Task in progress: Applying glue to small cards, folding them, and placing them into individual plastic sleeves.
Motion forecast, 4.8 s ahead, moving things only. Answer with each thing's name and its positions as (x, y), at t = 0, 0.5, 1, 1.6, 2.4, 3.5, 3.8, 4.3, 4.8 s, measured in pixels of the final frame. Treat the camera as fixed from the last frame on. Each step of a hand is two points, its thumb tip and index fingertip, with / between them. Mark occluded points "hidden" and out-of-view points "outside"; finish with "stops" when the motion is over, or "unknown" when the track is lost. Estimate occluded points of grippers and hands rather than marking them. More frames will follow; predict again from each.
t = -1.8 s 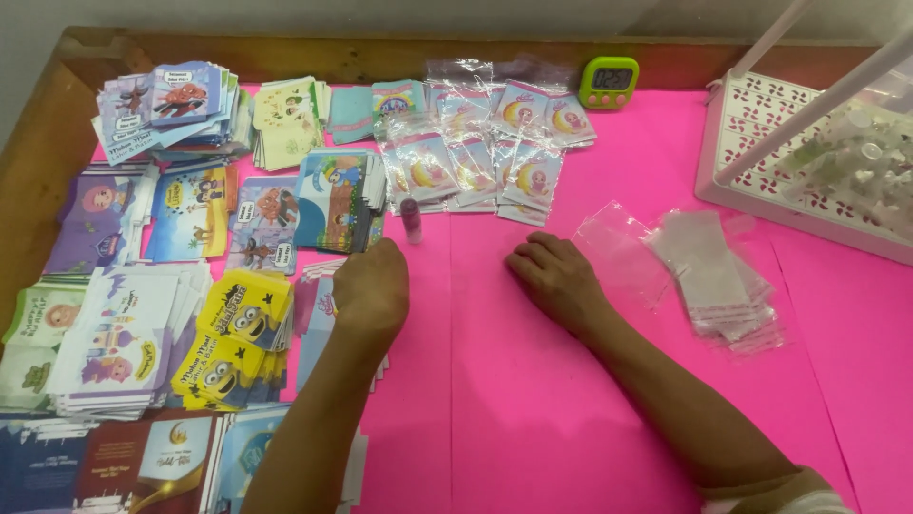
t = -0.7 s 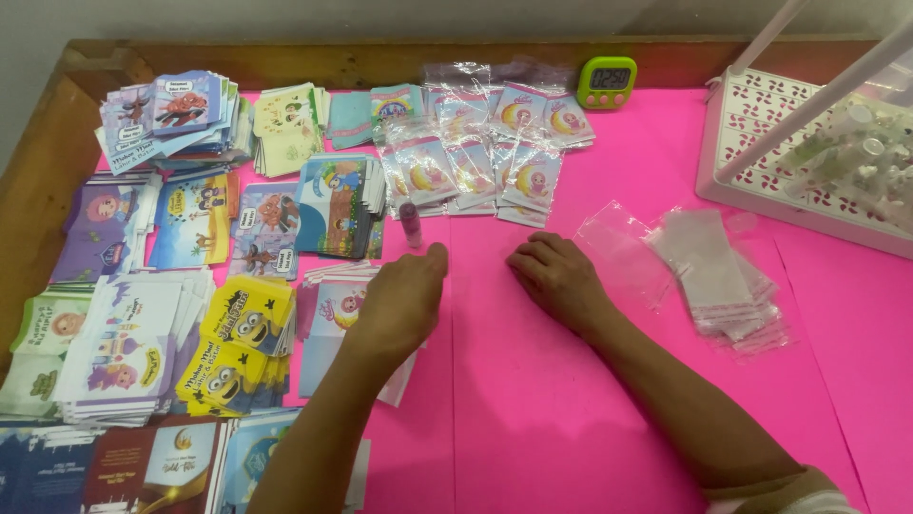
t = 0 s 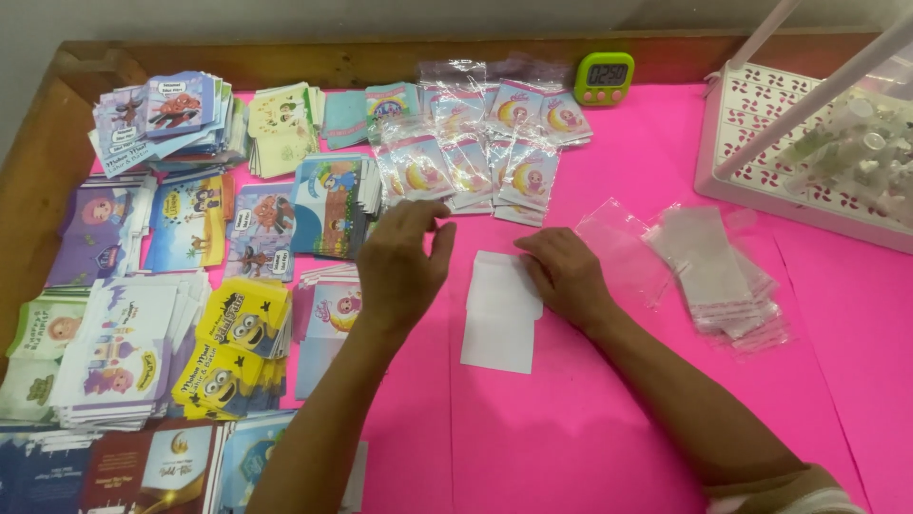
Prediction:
small card with pink girl and moon print: (502, 311) (502, 311) (502, 311) (502, 311) (502, 311) (502, 311) (502, 311) (504, 308) (518, 301)
purple and white glue stick: (405, 222) (406, 223) (447, 224) (446, 239) (467, 245) (478, 284) (477, 274) (464, 243) (460, 241)
left hand: (444, 223)/(446, 217) (422, 236)/(403, 179) (444, 235)/(459, 212) (465, 250)/(468, 217) (482, 260)/(470, 243) (485, 295)/(474, 284) (489, 293)/(473, 285) (480, 250)/(472, 229) (476, 250)/(469, 230)
right hand: (527, 252)/(519, 242) (495, 301)/(500, 278) (497, 294)/(474, 281) (496, 295)/(465, 297) (486, 329)/(473, 299) (466, 373)/(463, 337) (471, 370)/(465, 336) (476, 369)/(454, 348) (484, 348)/(484, 334)

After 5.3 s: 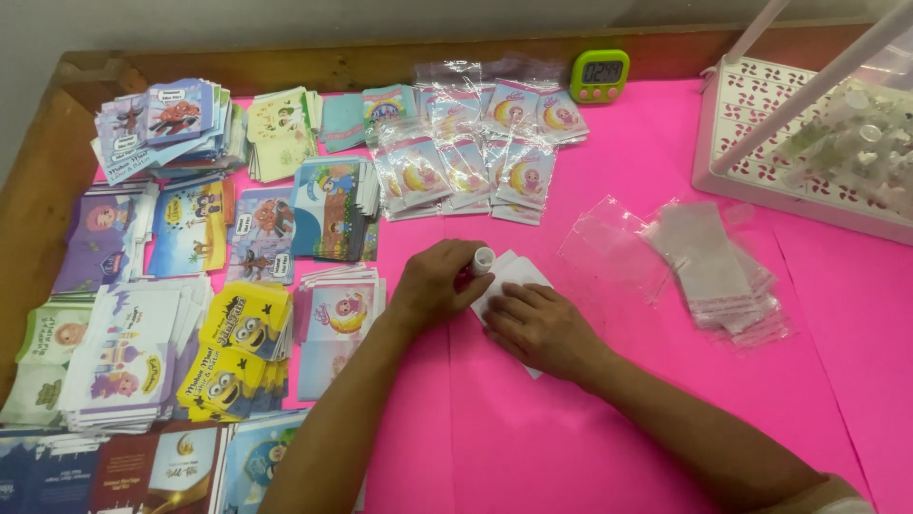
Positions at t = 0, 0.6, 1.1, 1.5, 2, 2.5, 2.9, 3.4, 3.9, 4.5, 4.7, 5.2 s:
purple and white glue stick: (481, 263) (502, 244) (500, 255) (495, 241) (431, 223) (423, 218) stops
left hand: (491, 276)/(484, 252) (502, 259)/(501, 234) (502, 261)/(507, 241) (492, 250)/(489, 211) (438, 223)/(436, 208) (441, 230)/(428, 227) (427, 244)/(409, 214) (460, 314)/(465, 311) (465, 301)/(469, 298) (458, 294)/(464, 284) (464, 283)/(466, 280) (468, 277)/(466, 273)
right hand: (484, 330)/(484, 314) (484, 331)/(483, 314) (484, 337)/(486, 318) (492, 325)/(487, 315) (506, 298)/(488, 269) (503, 302)/(495, 258) (510, 292)/(505, 255) (513, 287)/(507, 269) (521, 276)/(509, 263) stops

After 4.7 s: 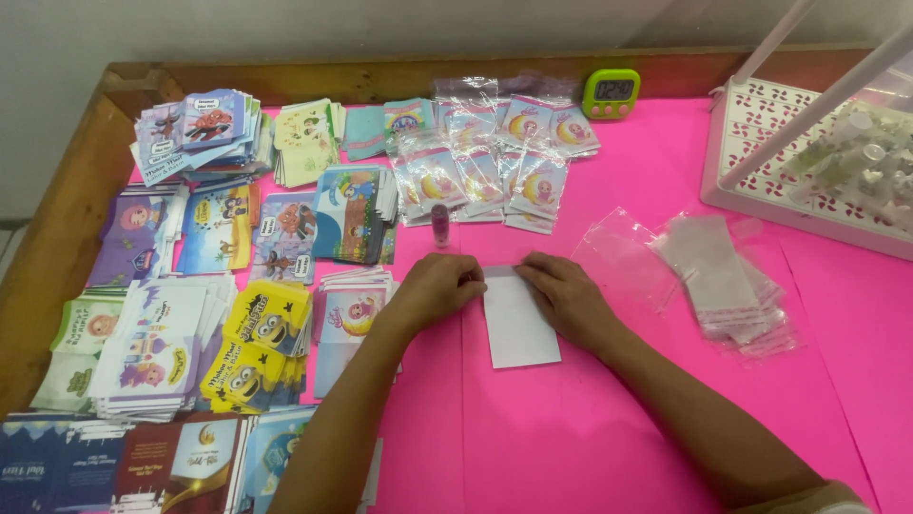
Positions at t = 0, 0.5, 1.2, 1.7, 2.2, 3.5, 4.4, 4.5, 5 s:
small card with pink girl and moon print: (519, 316) (520, 314) (521, 316) (519, 318) (519, 319) (520, 319) (518, 311) (519, 311) (516, 294)
left hand: (478, 287)/(480, 284) (482, 281)/(479, 278) (476, 313)/(479, 300) (485, 316)/(496, 271) (485, 314)/(488, 279) (482, 314)/(488, 279) (480, 320)/(486, 277) (480, 324)/(486, 277) (492, 308)/(489, 274)
right hand: (532, 283)/(518, 269) (531, 282)/(516, 268) (529, 283)/(516, 270) (528, 286)/(519, 276) (526, 287)/(518, 279) (522, 349)/(512, 287) (520, 347)/(511, 289) (521, 345)/(513, 288) (541, 340)/(517, 268)

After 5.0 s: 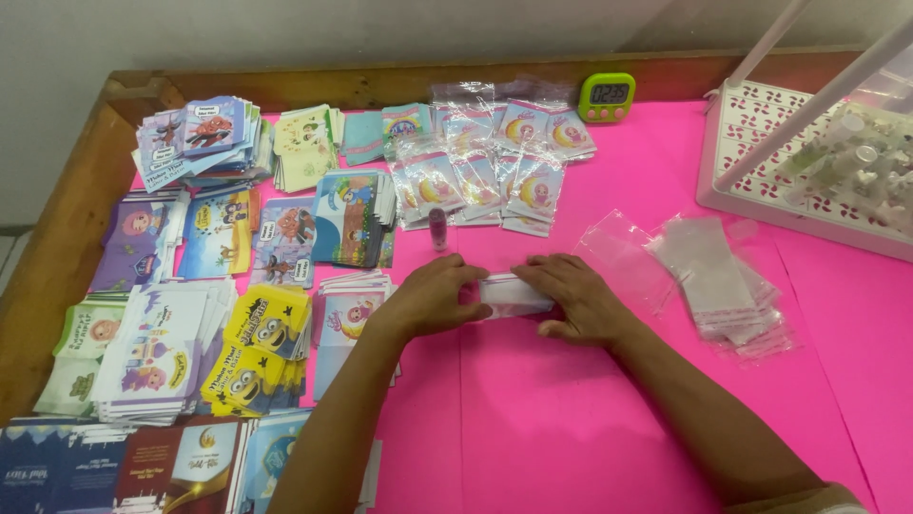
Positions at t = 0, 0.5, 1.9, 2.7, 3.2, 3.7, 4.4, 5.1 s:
small card with pink girl and moon print: (514, 296) (512, 292) (514, 306) (523, 294) (520, 286) (517, 283) (501, 277) (502, 281)
clear plastic sleeve: (619, 263) (619, 263) (619, 263) (619, 263) (619, 263) (600, 269) (504, 308) (499, 323)
left hand: (490, 309)/(487, 276) (489, 295)/(483, 267) (485, 290)/(484, 289) (500, 290)/(499, 293) (495, 294)/(494, 287) (497, 289)/(495, 280) (488, 271)/(490, 286) (492, 284)/(488, 291)
right hand: (539, 341)/(514, 270) (520, 308)/(521, 251) (530, 294)/(527, 278) (550, 280)/(545, 287) (546, 269)/(543, 259) (570, 281)/(566, 271) (528, 330)/(519, 328) (522, 331)/(521, 301)

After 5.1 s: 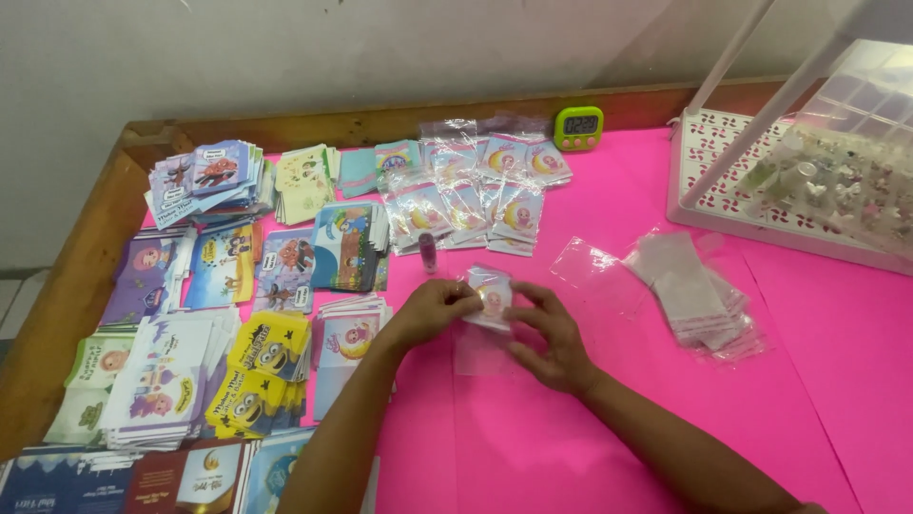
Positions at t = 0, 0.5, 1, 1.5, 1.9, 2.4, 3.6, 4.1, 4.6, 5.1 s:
small card with pink girl and moon print: (489, 298) (494, 294) (488, 254) (491, 253) (490, 262) (486, 272) (496, 288) (497, 293) (500, 304) (502, 310)
clear plastic sleeve: (486, 337) (498, 342) (509, 343) (516, 339) (520, 339) (517, 339) (514, 329) (508, 332) (510, 330) (512, 325)
left hand: (479, 302)/(477, 309) (493, 307)/(488, 309) (494, 290)/(493, 271) (496, 298)/(496, 275) (494, 297)/(486, 285) (497, 300)/(472, 246) (485, 290)/(475, 250) (468, 274)/(474, 259) (472, 274)/(481, 266) (499, 296)/(492, 277)
right hand: (508, 343)/(506, 315) (514, 312)/(515, 283) (513, 315)/(514, 292) (512, 304)/(511, 296) (514, 300)/(514, 290) (519, 297)/(515, 287) (515, 317)/(515, 270) (516, 320)/(513, 277) (519, 309)/(516, 275) (512, 328)/(506, 290)

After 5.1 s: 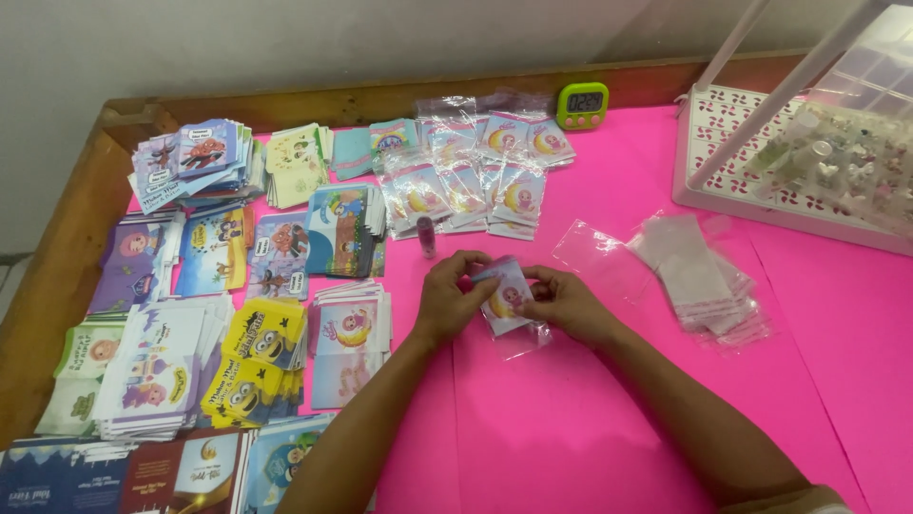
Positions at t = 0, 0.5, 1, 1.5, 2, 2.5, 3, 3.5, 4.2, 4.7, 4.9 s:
small card with pink girl and moon print: (504, 296) (516, 318) (507, 297) (538, 229) (525, 183) (519, 185) stops
clear plastic sleeve: (514, 311) (516, 315) (507, 296) (538, 227) (525, 181) (519, 183) stops
left hand: (500, 282)/(493, 261) (502, 285)/(499, 282) (487, 272)/(481, 239) (496, 277)/(492, 246) (496, 277)/(495, 250) (498, 278)/(496, 251) (498, 277)/(496, 251) (504, 287)/(506, 276) (379, 296)/(386, 302) (390, 298)/(398, 299) (394, 302)/(400, 298)
right hand: (514, 314)/(507, 274) (514, 308)/(511, 272) (520, 303)/(516, 261) (536, 265)/(553, 228) (519, 222)/(542, 181) (495, 231)/(534, 164) (522, 226)/(519, 179) (524, 265)/(516, 227) (516, 287)/(516, 269) stops

